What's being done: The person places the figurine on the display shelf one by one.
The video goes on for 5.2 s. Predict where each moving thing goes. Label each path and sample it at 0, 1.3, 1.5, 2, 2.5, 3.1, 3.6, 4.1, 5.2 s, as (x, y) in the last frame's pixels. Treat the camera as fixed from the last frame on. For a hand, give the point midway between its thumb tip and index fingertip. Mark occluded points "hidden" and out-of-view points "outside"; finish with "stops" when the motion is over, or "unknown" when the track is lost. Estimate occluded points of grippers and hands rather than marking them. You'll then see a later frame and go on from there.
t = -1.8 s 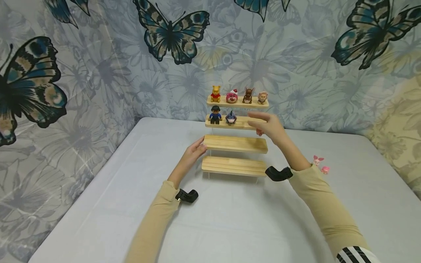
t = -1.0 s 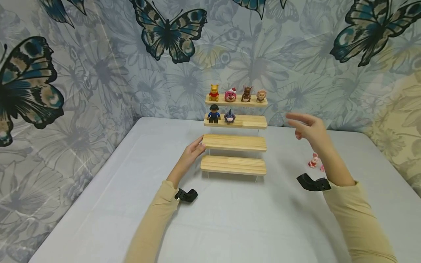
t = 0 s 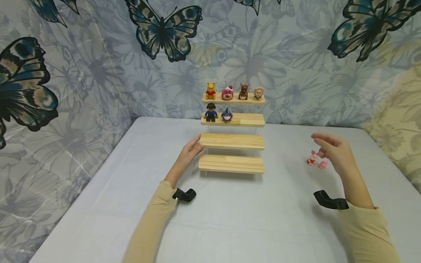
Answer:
pink Piglet figurine: (312, 158) (312, 158) (312, 157) (312, 157) (311, 155) (310, 149) (311, 146) (308, 134) (257, 120)
right hand: (322, 138) (321, 153) (320, 154) (319, 155) (318, 152) (316, 148) (317, 144) (314, 131) (262, 113)

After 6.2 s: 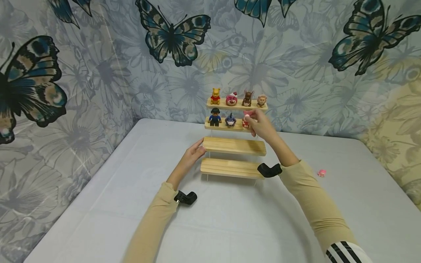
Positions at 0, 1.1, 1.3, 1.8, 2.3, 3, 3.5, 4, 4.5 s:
tiny round pink figurine: (322, 173) (322, 173) (322, 173) (322, 173) (322, 173) (322, 172) (315, 158) (298, 142) (281, 132)
right hand: (252, 116) (265, 120) (272, 122) (313, 136) (333, 158) (328, 170) (320, 157) (304, 140) (290, 131)

